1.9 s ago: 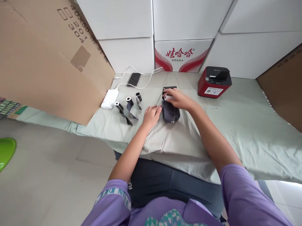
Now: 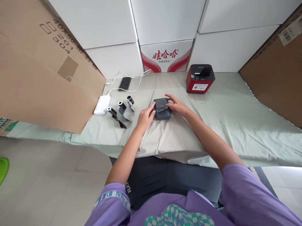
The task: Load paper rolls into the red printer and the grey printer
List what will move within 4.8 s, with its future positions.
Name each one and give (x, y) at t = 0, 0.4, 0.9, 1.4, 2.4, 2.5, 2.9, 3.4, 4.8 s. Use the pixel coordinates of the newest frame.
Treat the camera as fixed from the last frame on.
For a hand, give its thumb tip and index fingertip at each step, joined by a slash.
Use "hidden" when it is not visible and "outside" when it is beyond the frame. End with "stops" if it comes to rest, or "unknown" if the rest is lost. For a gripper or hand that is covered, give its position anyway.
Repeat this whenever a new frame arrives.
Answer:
grey portable printer: (162, 109) (162, 110) (163, 110) (165, 107) (177, 99) (177, 99) (177, 99) (177, 99) (171, 97)
red printer with black top: (200, 79) (200, 79) (200, 79) (200, 79) (200, 80) (201, 79) (205, 88) (191, 122) (167, 120)
left hand: (154, 111)/(156, 102) (154, 111)/(157, 105) (155, 111)/(158, 105) (164, 117)/(158, 101) (188, 74)/(186, 73) unknown
right hand: (166, 106)/(164, 95) (166, 105)/(163, 98) (164, 104)/(164, 96) (168, 100)/(167, 95) (208, 75)/(213, 73) (203, 79)/(210, 73) (205, 94)/(219, 82) (191, 136)/(210, 118) (170, 105)/(175, 88)

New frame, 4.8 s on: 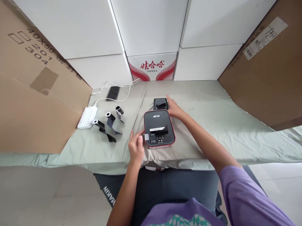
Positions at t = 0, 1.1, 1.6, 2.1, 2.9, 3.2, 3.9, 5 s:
grey portable printer: (161, 105) (174, 104) (194, 108) stops
red printer with black top: (159, 129) (159, 129) (159, 129) (157, 117) (158, 115) (157, 115) stops
paper roll with dark blue tail: hidden hidden hidden hidden hidden (158, 111) (158, 110) (86, 135)
left hand: (140, 136)/(147, 133) (141, 136)/(146, 133) (147, 141)/(144, 128) (146, 122)/(147, 113) (147, 117)/(146, 108) (148, 118)/(147, 109) (155, 113)/(156, 113) (89, 135)/(93, 131)
right hand: (160, 113)/(164, 96) (169, 106)/(182, 90) (188, 106)/(206, 90) (157, 135)/(165, 104) (168, 113)/(168, 101) (175, 95)/(169, 98) (170, 96)/(167, 99) (168, 96)/(166, 99)

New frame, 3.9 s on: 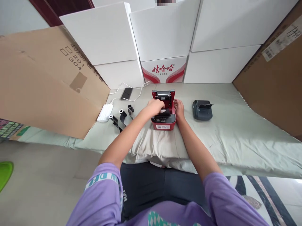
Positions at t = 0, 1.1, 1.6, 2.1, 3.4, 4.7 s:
black paper roll with long tail: (114, 119) (114, 119) (114, 119) (137, 107) hidden hidden
paper roll with dark blue tail: (164, 110) (103, 126) stops
left hand: (161, 113)/(163, 112) (105, 128)/(108, 124) (109, 121)/(109, 113) (140, 107)/(139, 94) (158, 107)/(162, 113) (157, 115)/(158, 120)
right hand: (177, 97)/(174, 100) (175, 98)/(173, 101) (175, 98)/(173, 101) (174, 97)/(173, 101) (175, 98)/(173, 100) (170, 105)/(168, 103)

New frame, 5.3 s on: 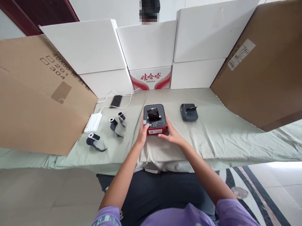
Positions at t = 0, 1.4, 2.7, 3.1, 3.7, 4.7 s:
grey portable printer: (189, 112) (189, 112) (155, 123) (154, 123) stops
red printer with black top: (155, 119) (179, 91) stops
right hand: (158, 135)/(162, 114) (186, 94)/(188, 90) (163, 116)/(158, 113) (162, 117)/(158, 113) (162, 113)/(158, 111) (158, 112)/(156, 110)

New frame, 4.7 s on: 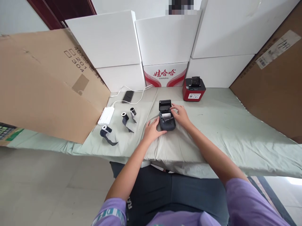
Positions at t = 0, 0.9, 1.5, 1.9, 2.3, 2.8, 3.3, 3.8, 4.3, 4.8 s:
white paper roll with dark tail: (166, 116) (169, 114) (122, 105) (111, 127) (117, 124) stops
black paper roll with greyish tail: (125, 117) (125, 117) (125, 117) (125, 117) (126, 118) (126, 119) (128, 113) (171, 106) (168, 114) (168, 117)
right hand: (171, 110)/(168, 108) (170, 117)/(169, 114) (123, 105)/(121, 100) (110, 121)/(106, 119) (115, 120)/(113, 117) (124, 114)/(120, 112) (129, 115)/(127, 109) (169, 106)/(171, 99) (167, 115)/(165, 112) (172, 106)/(171, 102)

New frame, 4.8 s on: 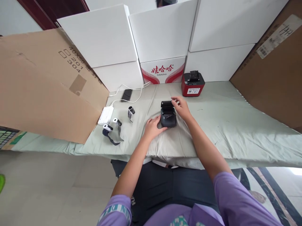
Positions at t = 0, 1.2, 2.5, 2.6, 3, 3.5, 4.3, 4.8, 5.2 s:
grey portable printer: (168, 117) (169, 117) (208, 117) stops
red printer with black top: (193, 84) (193, 84) (193, 84) (193, 84) (194, 85) (175, 90) (163, 112) stops
left hand: (166, 128)/(162, 114) (166, 128)/(163, 113) (205, 129)/(198, 114) (201, 122)/(193, 108) (191, 80)/(187, 82) (168, 97)/(168, 94) (154, 114)/(155, 107) (154, 114)/(154, 108) (158, 110)/(158, 111)
right hand: (171, 102)/(170, 98) (171, 113)/(168, 109) (213, 103)/(209, 106) (218, 98)/(214, 100) (197, 85)/(197, 85) (179, 101)/(180, 86) (179, 102)/(176, 102) (176, 105)/(173, 104) (176, 105)/(173, 104)

